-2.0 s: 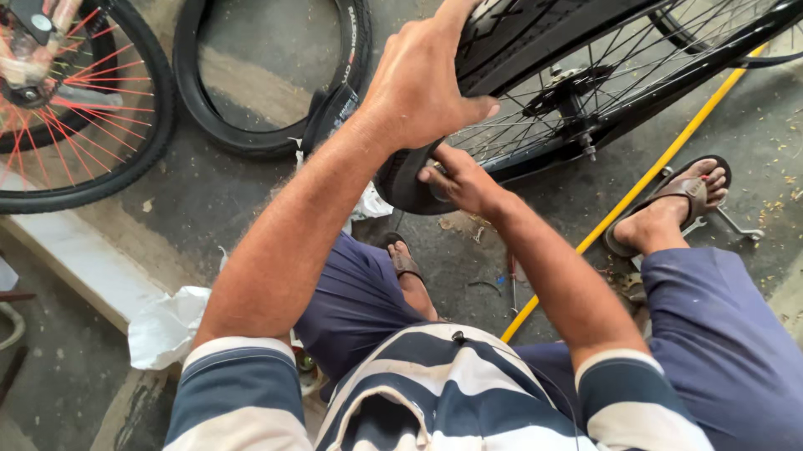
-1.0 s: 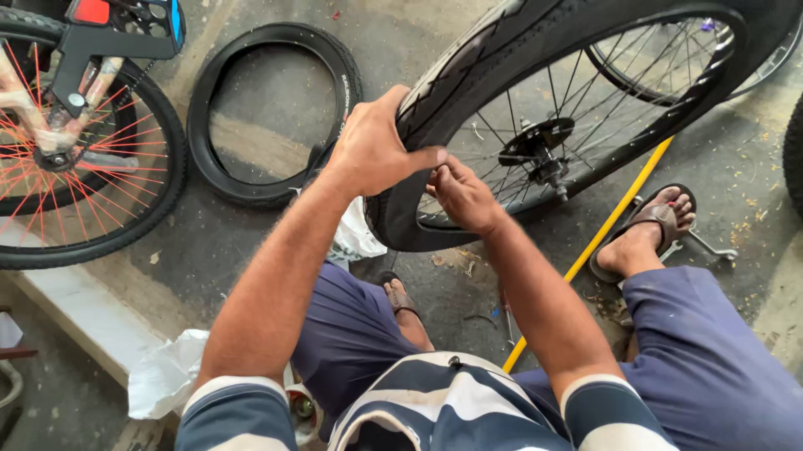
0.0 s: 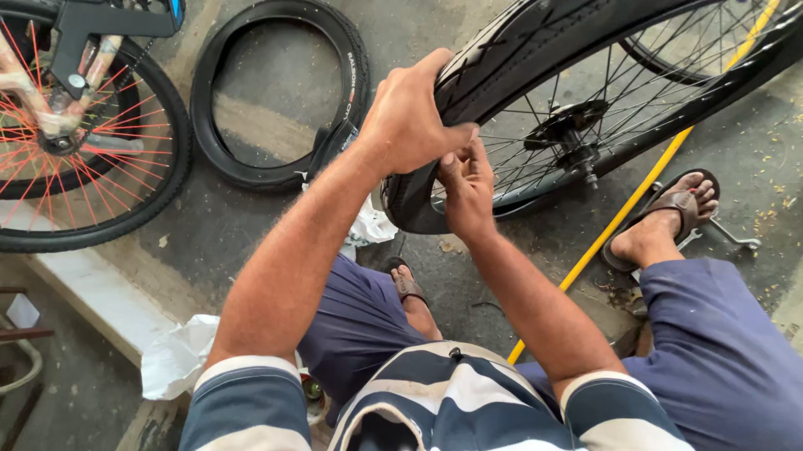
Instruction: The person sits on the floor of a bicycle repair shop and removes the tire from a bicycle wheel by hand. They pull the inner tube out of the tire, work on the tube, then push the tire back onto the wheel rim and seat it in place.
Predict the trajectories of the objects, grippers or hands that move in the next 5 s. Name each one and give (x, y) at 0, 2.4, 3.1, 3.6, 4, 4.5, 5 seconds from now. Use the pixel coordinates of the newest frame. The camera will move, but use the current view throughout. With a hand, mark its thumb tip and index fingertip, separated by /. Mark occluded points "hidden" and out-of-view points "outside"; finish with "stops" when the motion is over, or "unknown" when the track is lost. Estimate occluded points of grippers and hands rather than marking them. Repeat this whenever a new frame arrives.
black bicycle wheel with tire: (571, 119) (558, 137) (556, 111) (565, 119) (564, 111) (584, 119) (574, 125)
red-handled screwdriver: hidden (524, 302) (452, 191) (467, 153) (439, 181) (378, 186) (458, 218)
left hand: (468, 131)/(451, 72) (424, 116)/(400, 115) (430, 111)/(411, 57) (433, 120)/(416, 62) (434, 116)/(418, 62) (463, 124)/(447, 64) (470, 131)/(457, 62)
right hand: (447, 157)/(447, 144) (504, 276)/(505, 272) (462, 209)/(453, 197) (474, 170)/(474, 156) (434, 197)/(427, 175) (358, 181)/(371, 158) (446, 213)/(443, 209)

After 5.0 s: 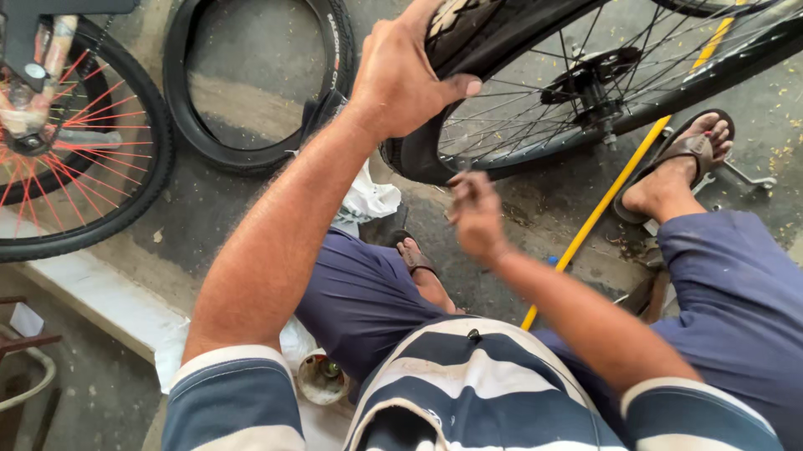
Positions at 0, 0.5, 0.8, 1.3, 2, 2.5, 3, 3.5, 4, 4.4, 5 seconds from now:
black bicycle wheel with tire: (592, 73) (597, 75) (598, 74) (597, 70) (617, 82) (599, 95) (601, 99) (600, 96) (623, 100) (626, 102) (619, 98)
red-handled screwdriver: (462, 185) (484, 144) (480, 137) (450, 171) (403, 185) (397, 167) (472, 159) (475, 155) (447, 161) (427, 166) (494, 149)
left hand: (475, 90)/(457, 10) (484, 79)/(464, 18) (483, 80)/(461, 19) (486, 63)/(447, 43) (490, 106)/(462, 34) (468, 85)/(448, 33) (490, 89)/(483, 22) (497, 80)/(478, 27) (553, 72)/(511, 50) (553, 71)/(504, 55) (491, 119)/(466, 73)
right hand: (450, 182)/(446, 178) (489, 154)/(488, 150) (489, 148)/(489, 140) (443, 174)/(439, 194) (398, 168)/(387, 175) (386, 169)/(371, 176) (478, 169)/(475, 170) (464, 164)/(473, 176) (375, 134)/(358, 133) (405, 161)/(398, 183) (498, 159)/(512, 157)

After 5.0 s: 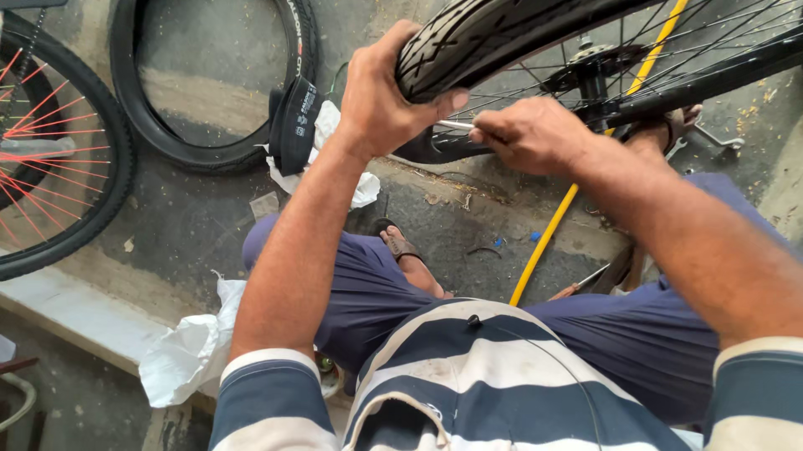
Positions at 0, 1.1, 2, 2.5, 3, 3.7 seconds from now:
red-handled screwdriver: (469, 128) (397, 171) (458, 158) (407, 182) (403, 185) (449, 216)
left hand: (463, 96)/(434, 49) (497, 63)/(470, 18) (460, 97)/(439, 48) (475, 114)/(468, 49) (468, 116)/(465, 51) (457, 112)/(460, 51)
right hand: (475, 138)/(488, 134) (386, 170)/(386, 168) (449, 165)/(465, 175) (385, 166)/(371, 177) (381, 173)/(367, 182) (425, 166)/(439, 148)

